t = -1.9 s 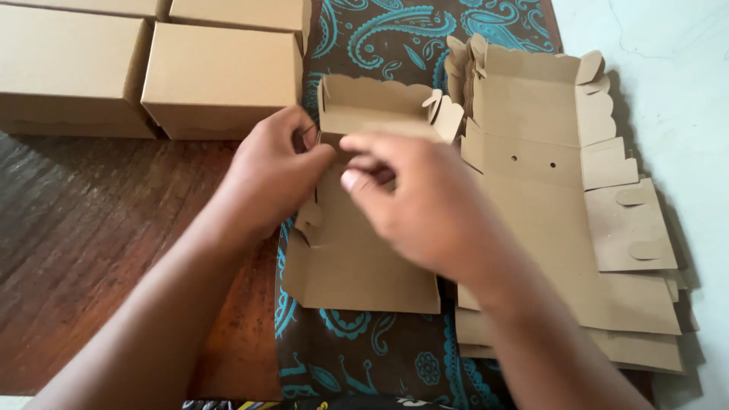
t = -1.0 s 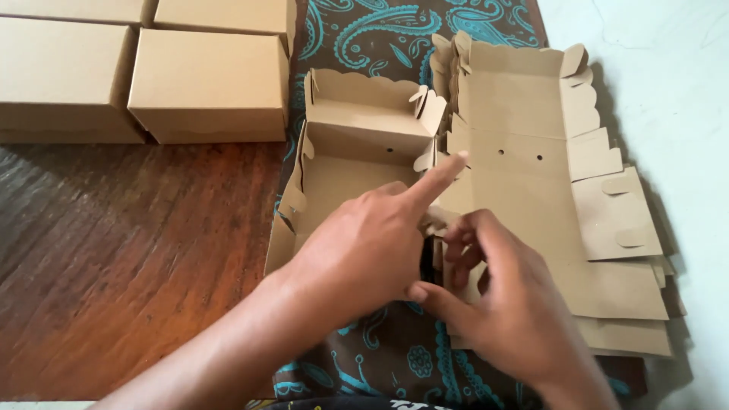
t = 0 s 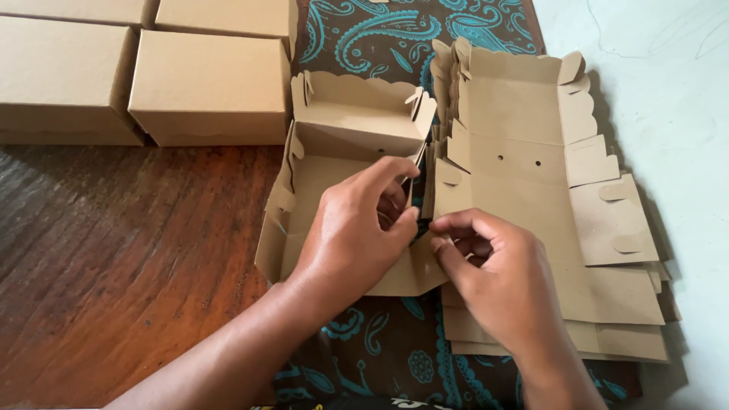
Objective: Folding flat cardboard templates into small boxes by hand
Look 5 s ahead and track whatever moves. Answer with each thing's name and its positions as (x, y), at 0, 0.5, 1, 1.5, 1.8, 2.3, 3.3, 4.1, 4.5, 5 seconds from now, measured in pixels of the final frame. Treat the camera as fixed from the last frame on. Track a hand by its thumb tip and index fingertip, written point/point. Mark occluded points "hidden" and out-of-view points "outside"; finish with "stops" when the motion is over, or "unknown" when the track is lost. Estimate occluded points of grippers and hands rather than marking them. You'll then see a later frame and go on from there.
brown cardboard folding box: (351, 182) (356, 183) (359, 185) (358, 173) (365, 175) stops
left hand: (415, 214)/(417, 181) (427, 244)/(412, 211) (423, 286)/(406, 291) (432, 232)/(399, 245) (439, 271)/(438, 239) (426, 260)/(442, 229) (422, 259)/(451, 227) (415, 250)/(437, 223) (328, 175)/(315, 155) (300, 197)/(305, 195)
right hand: (435, 243)/(430, 231) (435, 217)/(437, 191) (439, 203)/(427, 178) (431, 231)/(426, 207) (440, 233)/(442, 209) (443, 234)/(448, 211) (441, 237)/(442, 215) (432, 230)/(429, 229) (432, 227)/(429, 207) (304, 268)/(343, 254)

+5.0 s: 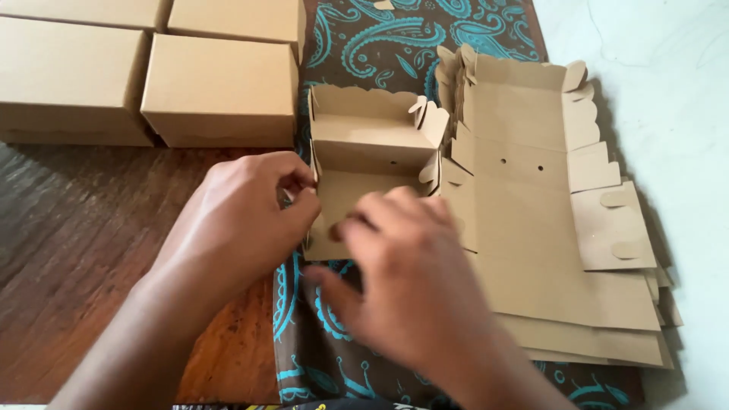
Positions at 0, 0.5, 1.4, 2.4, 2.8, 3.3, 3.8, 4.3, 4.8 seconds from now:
brown cardboard folding box: (374, 173) (364, 176) (376, 170) (377, 168) (373, 170) (384, 170) (385, 173) (389, 167) (393, 161)
left hand: (309, 196)/(313, 195) (291, 183)/(286, 203) (303, 196)/(288, 187) (325, 193)/(318, 213) (322, 220)/(294, 233) (318, 218)/(288, 226) (323, 212)/(303, 224) (315, 214)/(292, 227) (327, 136)/(319, 78)
right hand: (314, 265)/(351, 252) (307, 270)/(326, 279) (318, 232)/(336, 228) (328, 213)/(322, 209) (353, 188)/(346, 177) (449, 105)/(451, 94) (451, 100)/(444, 106) (468, 87)/(471, 88) (490, 143)/(503, 68)

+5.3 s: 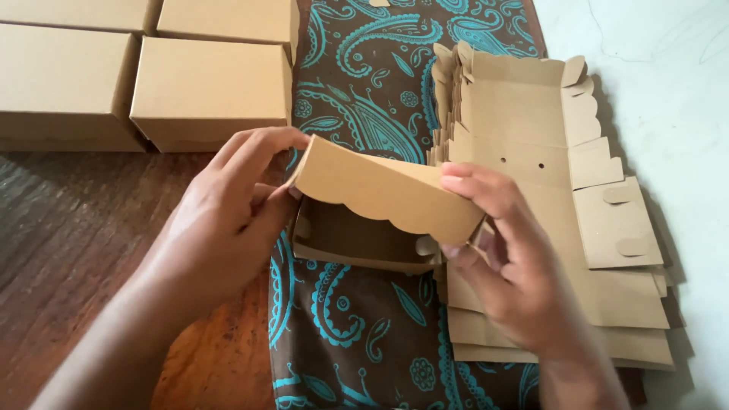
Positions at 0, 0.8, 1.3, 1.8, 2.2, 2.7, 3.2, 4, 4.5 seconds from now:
left hand: (290, 192)/(311, 147) (294, 203)/(313, 142) (298, 256)/(317, 200) (301, 263)/(317, 207) (309, 270)/(319, 208) (305, 269)/(317, 206) (305, 266)/(314, 202) (321, 255)/(312, 205) (320, 256)/(314, 206)
right hand: (451, 240)/(449, 181) (452, 233)/(445, 170) (439, 275)/(415, 234) (448, 271)/(423, 238) (449, 265)/(432, 236) (453, 263)/(434, 239) (444, 264)/(435, 243) (450, 269)/(458, 261) (446, 267)/(452, 260)

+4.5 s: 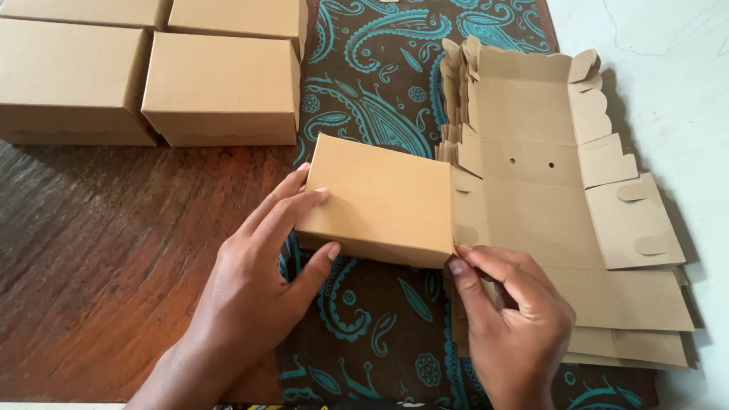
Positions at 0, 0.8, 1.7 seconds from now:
left hand: (330, 249)/(325, 199) (351, 269)/(310, 170) (360, 278)/(310, 175)
right hand: (456, 262)/(462, 255) (426, 279)/(434, 261) (402, 254)/(441, 188)

